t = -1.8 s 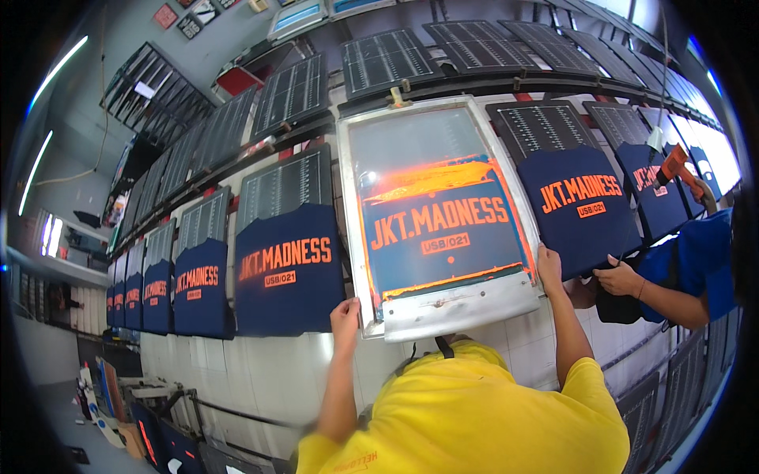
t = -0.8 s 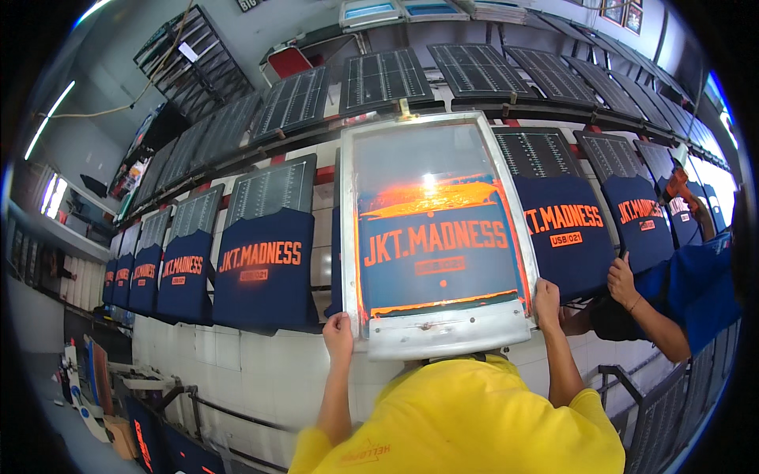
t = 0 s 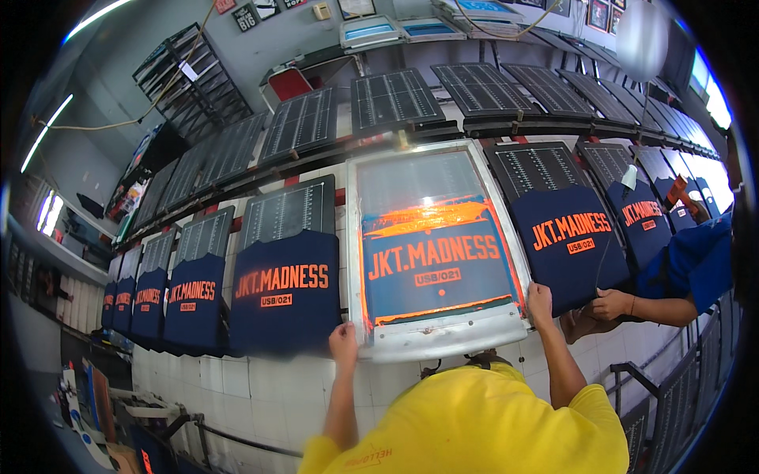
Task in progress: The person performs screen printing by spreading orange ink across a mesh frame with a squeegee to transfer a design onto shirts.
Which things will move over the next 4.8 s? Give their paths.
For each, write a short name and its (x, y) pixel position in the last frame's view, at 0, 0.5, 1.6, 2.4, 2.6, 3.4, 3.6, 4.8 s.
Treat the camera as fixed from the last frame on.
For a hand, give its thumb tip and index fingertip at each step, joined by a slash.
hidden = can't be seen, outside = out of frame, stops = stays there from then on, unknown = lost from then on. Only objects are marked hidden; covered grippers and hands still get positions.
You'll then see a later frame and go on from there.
long metal squeegee: (449, 335) (449, 335) (449, 335) (449, 335) (450, 341) (434, 243) (428, 223) (443, 236)
left hand: (350, 322)/(350, 324) (349, 326)/(348, 328) (341, 323)/(339, 334) (359, 341)/(365, 343) (415, 371)/(424, 376) (440, 353)/(445, 369) stops
right hand: (532, 283)/(529, 293) (529, 285)/(526, 295) (520, 287)/(514, 297) (492, 324)/(493, 304) (480, 348)/(465, 332) (454, 247)/(451, 237) (446, 227)/(443, 219) (462, 237)/(461, 230)

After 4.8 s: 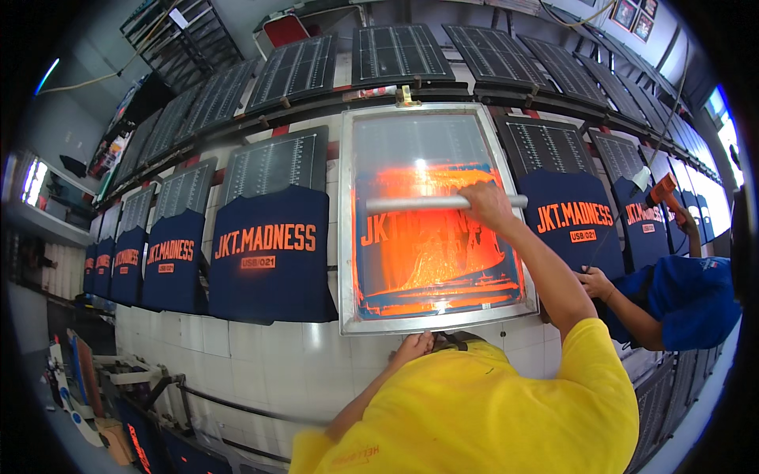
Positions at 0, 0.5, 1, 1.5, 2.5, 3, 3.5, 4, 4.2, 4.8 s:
long metal squeegee: (445, 204) (443, 201) (445, 308) (443, 314) (443, 316) (443, 316) (442, 289) (445, 304) (443, 291) (442, 274)
left hand: (429, 332)/(429, 346) (428, 332)/(427, 348) (426, 329)/(427, 344) (429, 340)/(431, 342) (334, 302)/(332, 297) (348, 309)/(336, 296) (371, 306)/(376, 289) (372, 313)/(382, 296) (370, 303)/(379, 286) (370, 280)/(380, 266)
right hand: (465, 208)/(466, 201) (460, 206)/(459, 199) (468, 315)/(467, 305) (454, 339)/(460, 311) (527, 271)/(525, 263) (515, 295)/(519, 273) (508, 295)/(508, 279) (512, 304)/(511, 296) (512, 297)/(509, 287) (511, 269)/(508, 260)

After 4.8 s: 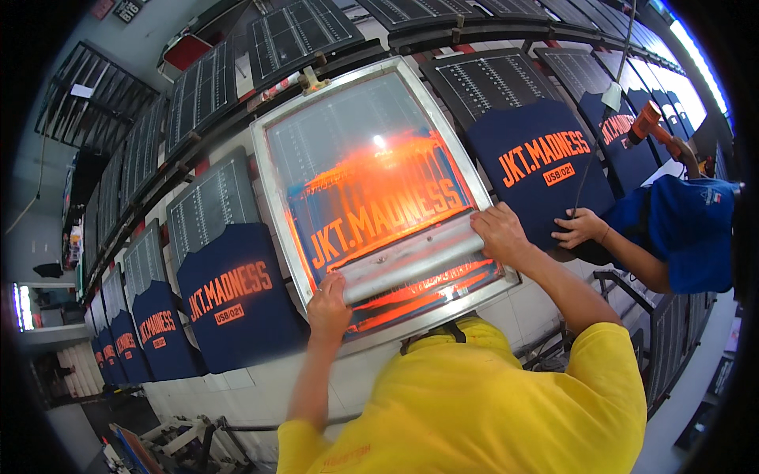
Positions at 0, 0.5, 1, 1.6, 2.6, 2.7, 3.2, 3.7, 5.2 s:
long metal squeegee: (412, 261) (370, 180) (407, 283) (389, 241) (420, 299) (421, 299) (376, 199) (357, 164) (422, 307)
left hand: (337, 296)/(340, 280) (306, 224)/(309, 214) (332, 327)/(335, 310) (318, 278)/(320, 261) (347, 333)/(351, 316) (346, 330)/(349, 313) (307, 235)/(310, 219) (284, 212)/(291, 198) (328, 329)/(311, 313)
right hand: (484, 237)/(478, 229) (438, 149)/(434, 141) (485, 259)/(479, 253) (463, 220)/(456, 211) (494, 279)/(487, 270) (492, 275)/(486, 265) (447, 178)/(445, 169) (438, 137)/(435, 128) (509, 230)/(510, 222)

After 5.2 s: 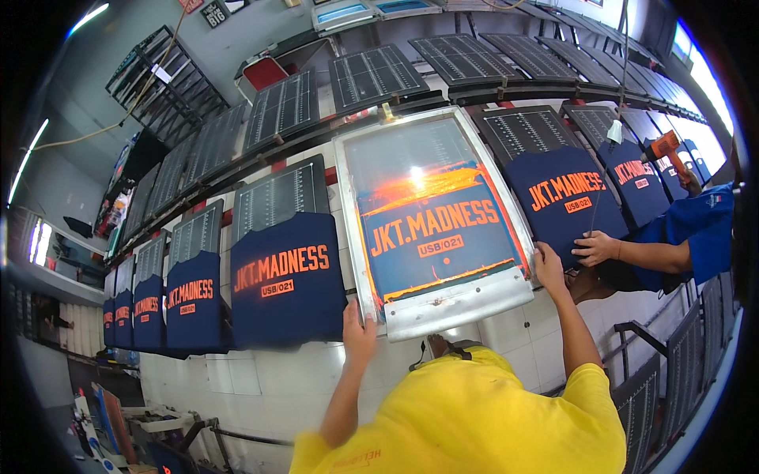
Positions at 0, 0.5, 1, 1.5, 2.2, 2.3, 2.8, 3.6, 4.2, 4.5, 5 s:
aluminium mesh printing screen: (428, 217) (428, 219) (429, 220) (426, 216) (320, 253) (307, 256) (300, 251) (299, 254) (295, 256) (298, 254) (291, 256)
left hand: (369, 317)/(357, 300) (357, 302)/(358, 306) (355, 302)/(359, 305) (351, 302)/(353, 303) (251, 330)/(256, 330) (241, 330)/(246, 330) (235, 319)/(241, 321) (237, 325)/(240, 328) (232, 324)/(235, 332) (234, 329)/(236, 333) (225, 328)/(231, 330)
right hand: (537, 250)/(537, 244) (531, 244)/(531, 247) (531, 242)/(530, 254) (538, 245)/(538, 258) (424, 294)/(426, 306) (403, 296)/(405, 307) (391, 287)/(392, 298) (381, 290)/(385, 296) (374, 292)/(376, 299) (376, 289)/(377, 301) (338, 310)/(339, 298)

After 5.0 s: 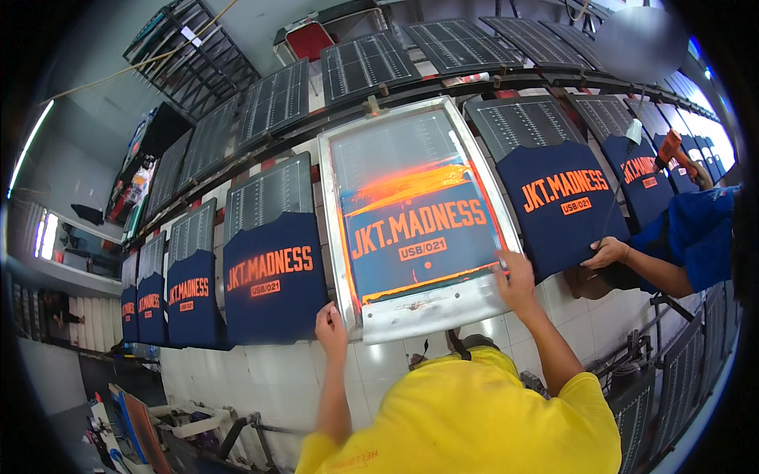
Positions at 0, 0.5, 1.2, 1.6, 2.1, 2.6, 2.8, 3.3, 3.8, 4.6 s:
long metal squeegee: (438, 309) (431, 298) (413, 187) (410, 186) (402, 195) (438, 275) (433, 219) (424, 209) (441, 303) (442, 305)
left hand: (331, 308)/(334, 310) (417, 334)/(430, 338) (427, 328)/(431, 350) (427, 331)/(433, 350) (429, 330)/(434, 345) (428, 329)/(432, 346) (429, 328)/(431, 346) (426, 329)/(431, 347) (430, 330)/(430, 345) (360, 333)/(366, 330)
right hand: (497, 269)/(498, 255) (459, 305)/(451, 287) (433, 191)/(426, 181) (430, 189)/(429, 179) (422, 199)/(421, 191) (458, 271)/(458, 260) (452, 221)/(452, 211) (444, 215)/(446, 205) (464, 311)/(460, 298) (517, 258)/(521, 244)

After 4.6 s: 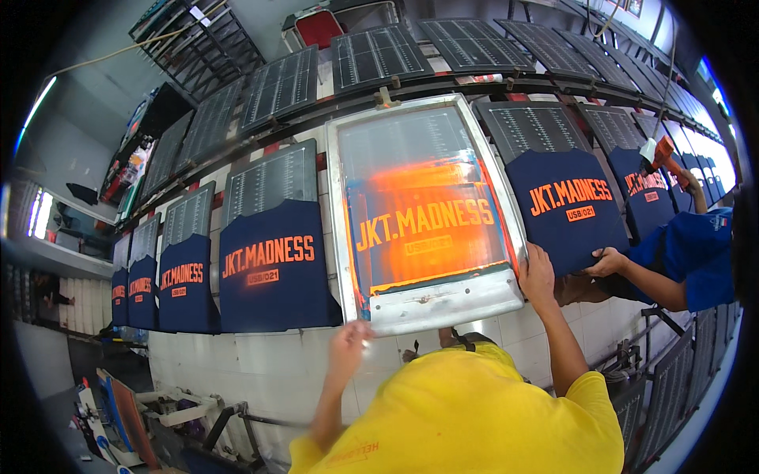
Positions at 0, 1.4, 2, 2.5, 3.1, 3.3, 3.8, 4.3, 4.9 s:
long metal squeegee: (446, 303) (443, 303) (448, 303) (439, 245) (421, 206) (431, 257) (427, 278) (412, 201) (444, 292)
left hand: (361, 328)/(367, 324) (376, 336)/(381, 314) (378, 326)/(386, 307) (369, 272)/(377, 253) (356, 228)/(360, 216) (360, 279)/(367, 264) (356, 297)/(364, 280) (348, 215)/(355, 204) (370, 309)/(378, 295)
right hand: (522, 261)/(526, 247) (514, 309)/(497, 279) (516, 297)/(514, 288) (502, 232)/(501, 227) (484, 193)/(481, 186) (503, 250)/(497, 238) (495, 267)/(492, 261) (476, 194)/(476, 188) (511, 286)/(507, 275)

